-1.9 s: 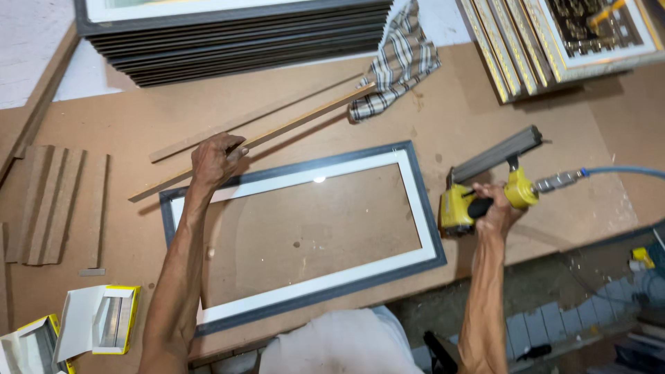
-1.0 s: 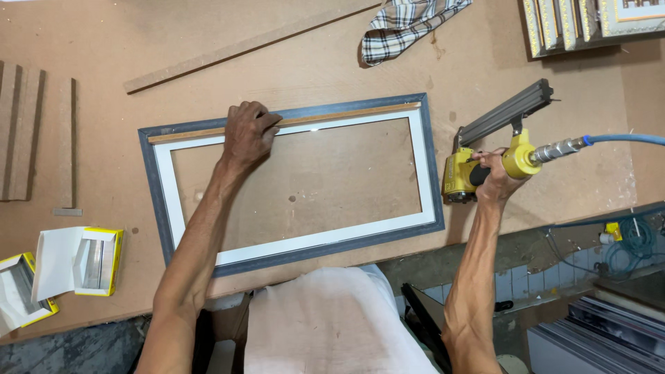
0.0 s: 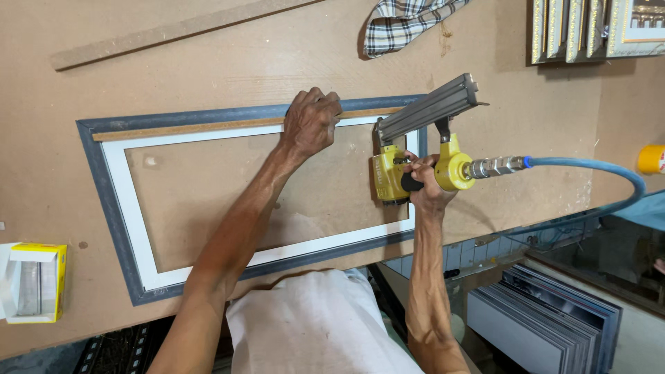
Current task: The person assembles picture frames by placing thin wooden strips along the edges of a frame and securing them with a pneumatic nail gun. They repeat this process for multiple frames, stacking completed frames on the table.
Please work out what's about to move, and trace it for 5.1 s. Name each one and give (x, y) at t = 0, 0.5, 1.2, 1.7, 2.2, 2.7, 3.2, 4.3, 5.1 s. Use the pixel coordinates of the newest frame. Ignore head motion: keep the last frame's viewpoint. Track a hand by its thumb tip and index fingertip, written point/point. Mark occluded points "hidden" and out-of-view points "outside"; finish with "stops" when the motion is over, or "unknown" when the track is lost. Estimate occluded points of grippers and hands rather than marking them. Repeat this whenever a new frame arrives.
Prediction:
yellow pneumatic nail gun: (418, 166) (421, 167) (364, 167) (349, 173) (257, 183) (261, 182) (302, 172) (282, 147) (222, 122)
short wooden strip: outside outside outside outside outside outside outside (122, 203) (128, 188)
left hand: (331, 116)/(335, 116) (333, 118)/(336, 118) (289, 121)/(292, 119) (283, 110)/(290, 112) (197, 124)/(197, 124) (209, 126)/(215, 124) (134, 114)/(123, 95) (131, 189)/(121, 181) (137, 183)/(128, 177)
right hand: (422, 164)/(430, 160) (425, 172)/(429, 169) (363, 171)/(369, 165) (348, 180)/(353, 173) (260, 184)/(262, 181) (264, 191)/(266, 188) (310, 179)/(312, 173) (282, 151)/(287, 145) (246, 135)/(241, 134)

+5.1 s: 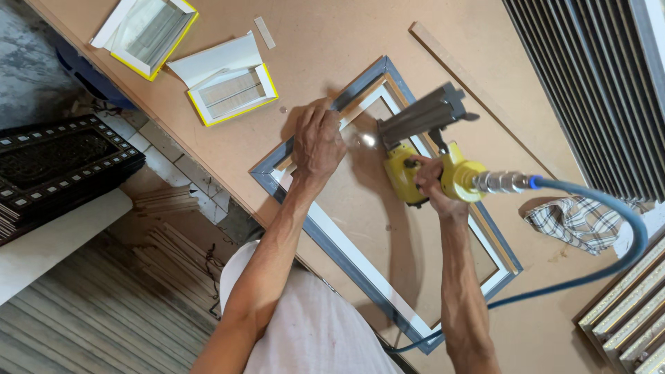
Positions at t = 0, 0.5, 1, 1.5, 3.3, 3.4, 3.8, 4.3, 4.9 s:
grey picture frame with glass: (387, 206) (387, 206) (387, 206) (387, 206) hidden hidden (406, 250) (377, 237) (373, 223)
yellow pneumatic nail gun: (428, 161) (423, 137) (402, 158) (374, 173) (467, 354) (471, 354) (469, 361) (475, 370) outside
long wooden strip: (455, 177) (455, 177) (455, 177) (455, 177) hidden hidden (394, 324) (355, 293) (346, 280)
long wooden strip: (488, 104) (488, 104) (488, 104) (488, 104) (488, 104) (488, 104) (488, 104) (488, 104) (484, 133)
short wooden strip: (332, 123) (335, 124) (332, 126) (332, 121) hidden hidden (508, 287) (458, 305) (467, 299)
left hand: (331, 123)/(335, 116) (340, 133)/(337, 119) (324, 137)/(327, 129) (298, 156)/(298, 148) unknown
right hand: (428, 182)/(432, 180) (426, 160)/(427, 161) (404, 180)/(409, 180) (383, 193)/(383, 196) (464, 350)/(469, 353) (465, 351)/(469, 354) (466, 357)/(470, 361) outside outside

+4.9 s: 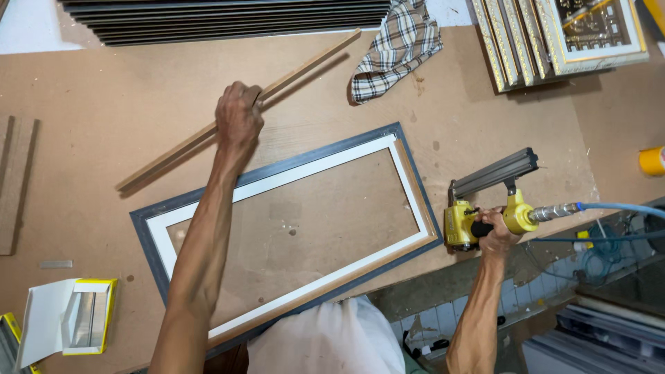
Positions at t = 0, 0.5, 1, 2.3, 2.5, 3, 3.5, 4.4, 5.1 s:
yellow pneumatic nail gun: (486, 211) (486, 216) (487, 214) (414, 178) (412, 178) (410, 182) (355, 190) (277, 211) (291, 224)
long wooden strip: (244, 109) (269, 177) (286, 174) (275, 171) (271, 173) (273, 170) (259, 166) stops
left hand: (260, 100)/(265, 95) (282, 178)/(292, 166) (295, 170)/(310, 162) (337, 155)/(343, 151) (338, 152)/(346, 151) (338, 155)/(345, 151) (288, 168)/(296, 163) (206, 191)/(213, 186) (230, 195)/(235, 185)
right hand: (492, 212)/(499, 210) (488, 214)/(495, 212) (493, 218)/(497, 213) (416, 184)/(421, 178) (414, 183)/(418, 177) (411, 191)/(415, 188) (358, 202)/(359, 193) (281, 221)/(281, 215) (298, 234)/(293, 233)

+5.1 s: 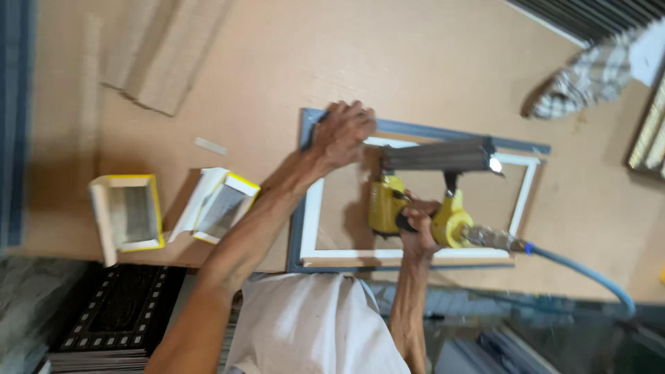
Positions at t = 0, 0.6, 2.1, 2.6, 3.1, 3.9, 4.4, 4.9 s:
yellow pneumatic nail gun: (421, 203) (477, 218) (452, 203) (398, 195) (400, 192) (370, 268) (409, 250) (588, 258)
long wooden strip: (431, 140) (431, 140) (431, 140) (431, 140) (431, 140) (431, 140) (442, 144) (459, 139)
short wooden strip: hidden (203, 35) (322, 174) (325, 167) (324, 165) (319, 159) (319, 156) (297, 158)
left hand: (355, 137)/(366, 131) (205, 37)/(199, 16) (319, 150)/(315, 144) (322, 156)/(320, 146) (321, 152)/(317, 144) (311, 205)/(306, 196) (311, 206)/(309, 205) (294, 197)/(277, 186)
right hand: (420, 214)/(421, 213) (468, 195)/(473, 194) (441, 169)/(445, 169) (407, 145)/(412, 148) (414, 148)/(417, 147) (392, 199)/(399, 199) (419, 207)/(425, 206) (587, 254)/(583, 255)

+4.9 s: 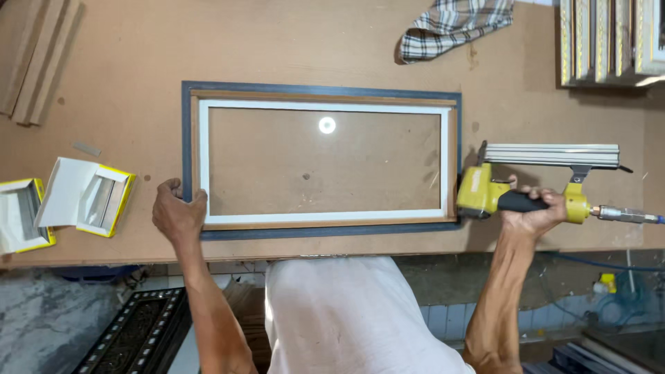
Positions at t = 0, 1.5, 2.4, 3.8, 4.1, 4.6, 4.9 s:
grey picture frame with glass: (322, 161) outside hidden hidden hidden hidden hidden
yellow pneumatic nail gun: (525, 189) hidden (495, 183) stops
long wooden strip: (327, 223) outside hidden hidden hidden hidden hidden
long wooden strip: (324, 98) outside hidden hidden hidden hidden hidden
short wooden strip: (194, 156) outside hidden hidden hidden hidden hidden
grey picture frame with glass: outside outside outside (344, 104) (320, 155) (302, 158) (301, 160)
left hand: (200, 193)/(181, 185) outside (60, 196)/(31, 184) (146, 56)/(139, 49) (172, 181)/(160, 175) (195, 224)/(176, 222) (223, 271)/(214, 268)
right hand: (547, 193)/(546, 197) outside (380, 10)/(379, 13) (429, 186)/(440, 166) (424, 197)/(430, 184) (438, 142)/(441, 120) (422, 61)/(421, 20)

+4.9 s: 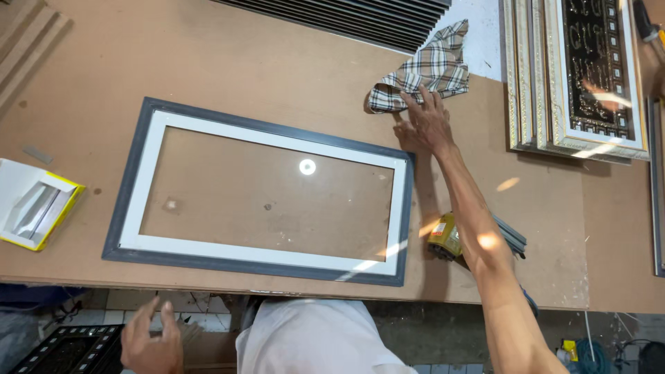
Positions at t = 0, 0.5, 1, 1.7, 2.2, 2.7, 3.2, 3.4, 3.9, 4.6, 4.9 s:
plaid cloth: (424, 73) (387, 45) outside outside outside hidden hidden hidden hidden hidden hidden
black cord: hidden hidden outside outside outside outside outside outside outside (188, 325) (188, 325)
left hand: (168, 309)/(159, 305) (222, 337)/(214, 331) outside outside outside outside outside outside outside outside outside
right hand: (398, 118)/(398, 83) (397, 30)/(396, 19) outside (108, 332)/(107, 320) outside outside outside outside outside (228, 364)/(226, 367) outside

